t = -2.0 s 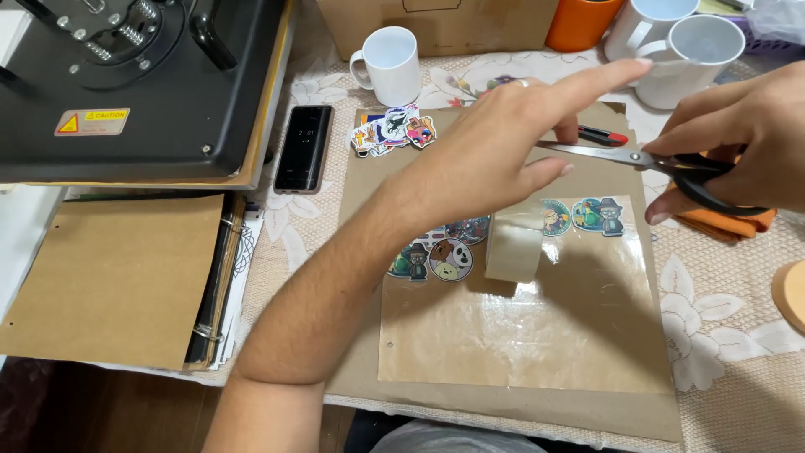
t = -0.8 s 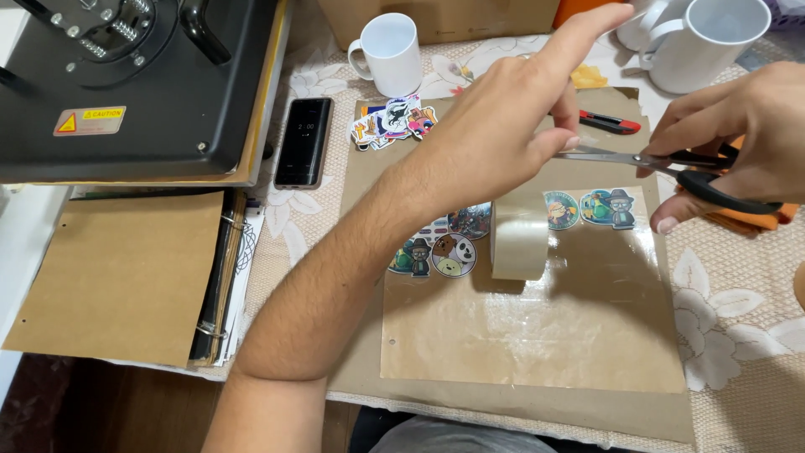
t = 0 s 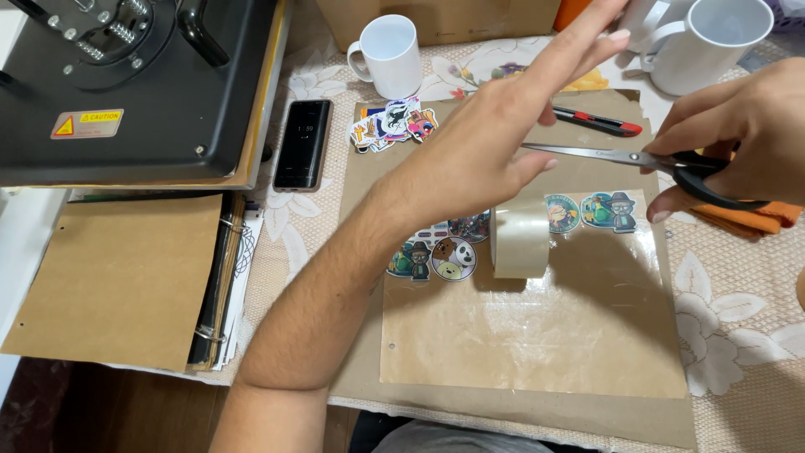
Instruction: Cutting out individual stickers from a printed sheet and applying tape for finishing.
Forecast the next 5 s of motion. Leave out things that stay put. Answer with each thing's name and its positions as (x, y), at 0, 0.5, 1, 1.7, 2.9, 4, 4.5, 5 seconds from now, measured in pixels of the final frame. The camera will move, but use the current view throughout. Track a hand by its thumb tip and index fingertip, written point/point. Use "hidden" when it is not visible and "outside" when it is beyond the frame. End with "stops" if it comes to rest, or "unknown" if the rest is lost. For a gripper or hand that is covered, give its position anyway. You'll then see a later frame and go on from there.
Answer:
black-handled scissors: (654, 161) (661, 149) (689, 191) (638, 222) (657, 165) (639, 163) (620, 170) (620, 182)
left hand: (539, 161)/outside (539, 159)/(623, 4) (533, 166)/(629, 12) (528, 163)/(628, 17) (548, 150)/(641, 10) (538, 148)/outside (417, 94)/outside (365, 58)/(261, 33)
right hand: (652, 214)/(648, 168) (655, 177)/(675, 130) (690, 248)/(690, 179) (594, 262)/(613, 240) (675, 219)/(652, 160) (652, 213)/(628, 167) (644, 216)/(619, 167) (639, 226)/(622, 192)

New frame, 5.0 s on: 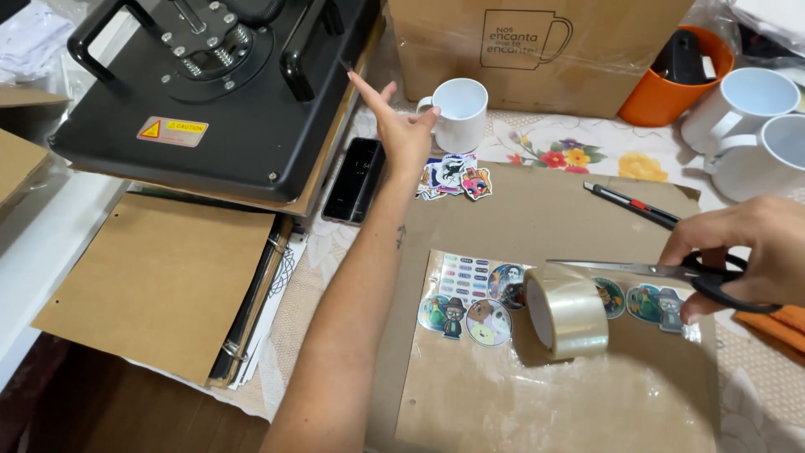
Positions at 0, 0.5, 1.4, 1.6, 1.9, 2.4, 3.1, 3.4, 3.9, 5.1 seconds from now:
black-handled scissors: (669, 272) (665, 270) (660, 269) (658, 268) (660, 270) (656, 274) (651, 272) (646, 277) (649, 281) (660, 268)
white ceramic mug: (459, 115) (460, 115) (462, 113) (462, 112) (461, 112) (460, 106) (475, 109) (470, 115) (469, 115) (475, 115)
left hand: (437, 111)/(350, 75) (440, 107)/(356, 73) (456, 118)/(384, 105) (457, 118)/(386, 112) (458, 117)/(411, 122) (485, 109)/(513, 47) (451, 113)/(441, 115) (460, 117)/(447, 119) (466, 113)/(444, 120) (586, 260)/(573, 224)
right hand: (684, 320)/(670, 282) (679, 317)/(665, 277) (673, 315)/(659, 276) (670, 312)/(656, 275) (671, 310)/(656, 275) (670, 318)/(658, 281) (669, 320)/(654, 281) (663, 322)/(649, 283) (665, 327)/(653, 287) (673, 309)/(663, 272)

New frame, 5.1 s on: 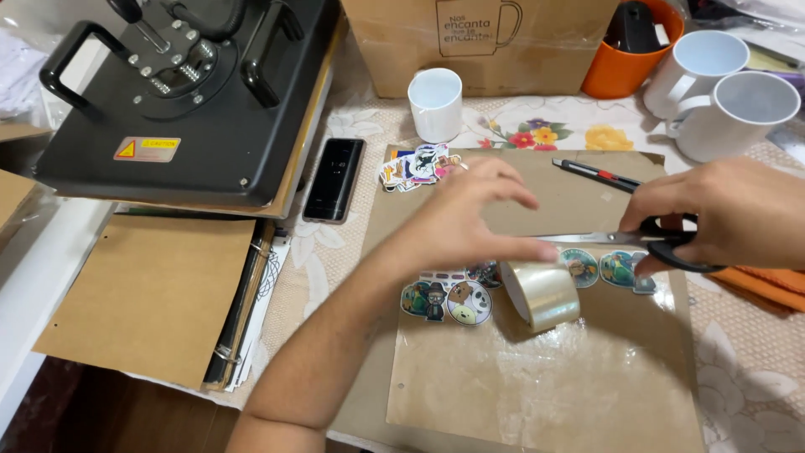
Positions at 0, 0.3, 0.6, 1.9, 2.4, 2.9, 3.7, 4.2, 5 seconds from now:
black-handled scissors: (626, 239) (614, 226) (656, 185) (592, 354) (574, 339) (706, 328) (668, 291) (670, 287) (657, 274)
roll of clear packing tape: (538, 292) (539, 290) (538, 288) (537, 328) (532, 325) stops
left hand: (542, 237)/(531, 204) (544, 238)/(544, 232) (547, 231)/(546, 231) (567, 254)/(564, 258) (579, 253)/(572, 257) (585, 249)/(575, 254) (593, 248)/(576, 250) (592, 245)/(577, 246) (570, 268)/(621, 181)
right hand: (643, 277)/(630, 242) (635, 242)/(636, 222) (727, 166)/(685, 161) (542, 380)/(585, 374) (519, 363)/(565, 359) (659, 385)/(678, 339) (647, 351)/(659, 305) (652, 346)/(665, 298) (649, 321)/(666, 278)

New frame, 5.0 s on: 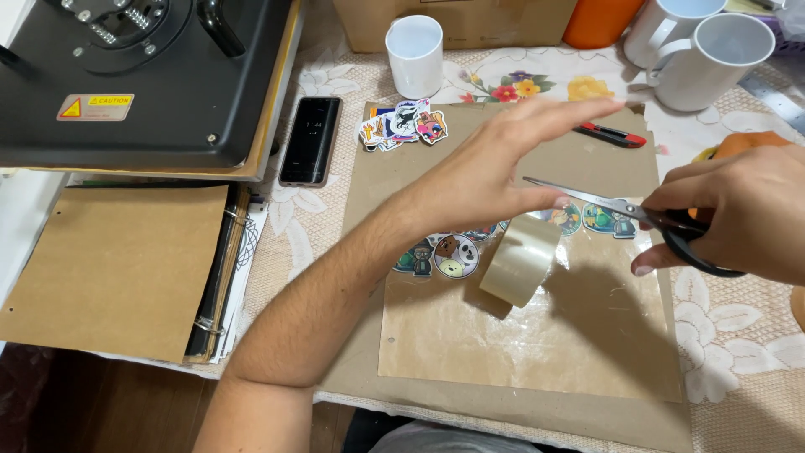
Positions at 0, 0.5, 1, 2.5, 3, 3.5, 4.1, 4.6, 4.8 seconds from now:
black-handled scissors: (642, 214) (673, 188) (646, 227) (623, 227) (621, 228) (615, 229) (608, 229) stops
roll of clear packing tape: (521, 262) (521, 257) (521, 256) (532, 245) stops
left hand: (561, 206)/(618, 107) (542, 192)/(596, 114) (556, 189)/(597, 109) (431, 75)/(353, 85) (418, 59)/outside (408, 65)/outside (410, 62)/(343, 81) (406, 60)/(353, 83) (406, 60)/(341, 93)
right hand: (633, 260)/(649, 217) (669, 215)/(701, 193) (632, 282)/(655, 247) (618, 274)/(639, 240) (615, 272)/(642, 244) (610, 274)/(638, 246) (604, 273)/(629, 244) stops

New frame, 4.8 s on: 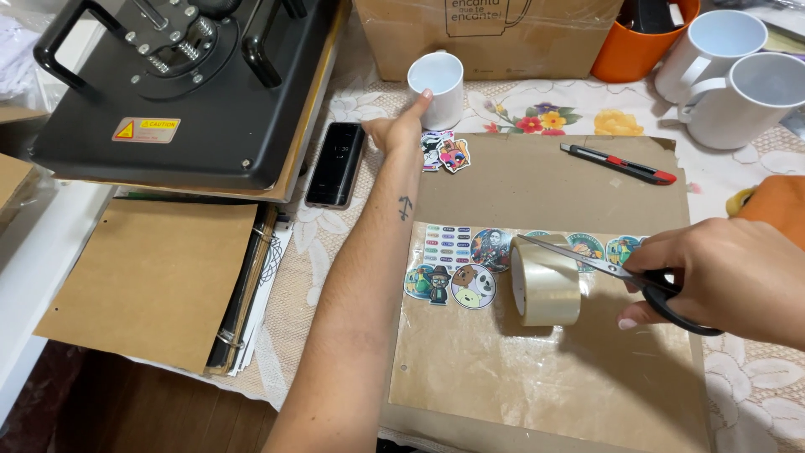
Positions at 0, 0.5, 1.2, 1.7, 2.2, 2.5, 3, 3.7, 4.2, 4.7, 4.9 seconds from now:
black-handled scissors: (626, 274) (627, 274) (631, 274) (629, 280) (632, 264) (627, 249) (631, 240) (598, 287) (591, 285) (686, 284) (675, 256)
left hand: (430, 94)/(367, 121) (444, 97)/(444, 22) (437, 95)/(427, 97) (436, 89)/(418, 99) (484, 108)/(473, 101) (564, 258)/(562, 228) (558, 239)/(557, 230) (562, 225)/(563, 224) (591, 232)/(585, 234) (589, 225)/(582, 222) (590, 217)/(585, 216)
right hand: (620, 317)/(646, 290) (622, 321)/(655, 296) (620, 316)/(652, 292) (625, 323)/(651, 296) (632, 298)/(660, 270) (632, 273)/(658, 260) (661, 234)/(682, 240) (542, 317)/(581, 300) (535, 309)/(577, 302) (682, 361)/(676, 293) (671, 325)/(671, 275)

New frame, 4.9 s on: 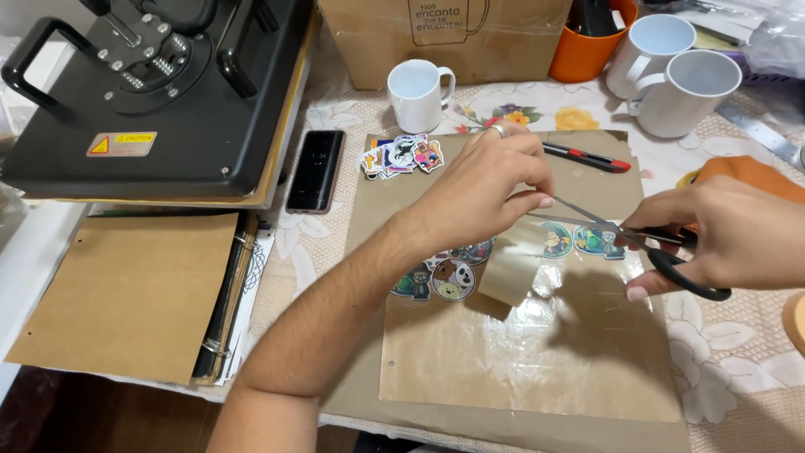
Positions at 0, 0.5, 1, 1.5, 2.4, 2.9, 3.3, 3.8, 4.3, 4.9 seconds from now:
black-handled scissors: (631, 235) (622, 234) (621, 234) (622, 231) (616, 238) (615, 239) (605, 230) (639, 204) (599, 231) (599, 229)
left hand: (550, 201)/(545, 201) (554, 202)/(547, 203) (552, 199)/(545, 202) (541, 156)/(537, 154) (424, 94)/(421, 105) (436, 94)/(424, 121) (532, 234)/(537, 214) (537, 216)/(535, 209) (534, 208)/(534, 208) (536, 207)/(533, 208)
right hand: (633, 299)/(630, 253) (617, 290)/(617, 254) (616, 288)/(613, 254) (626, 281)/(617, 245) (621, 282)/(615, 252) (618, 279)/(613, 247) (613, 252)/(626, 235) (650, 222)/(655, 198) (604, 282)/(607, 246) (603, 279)/(604, 245)

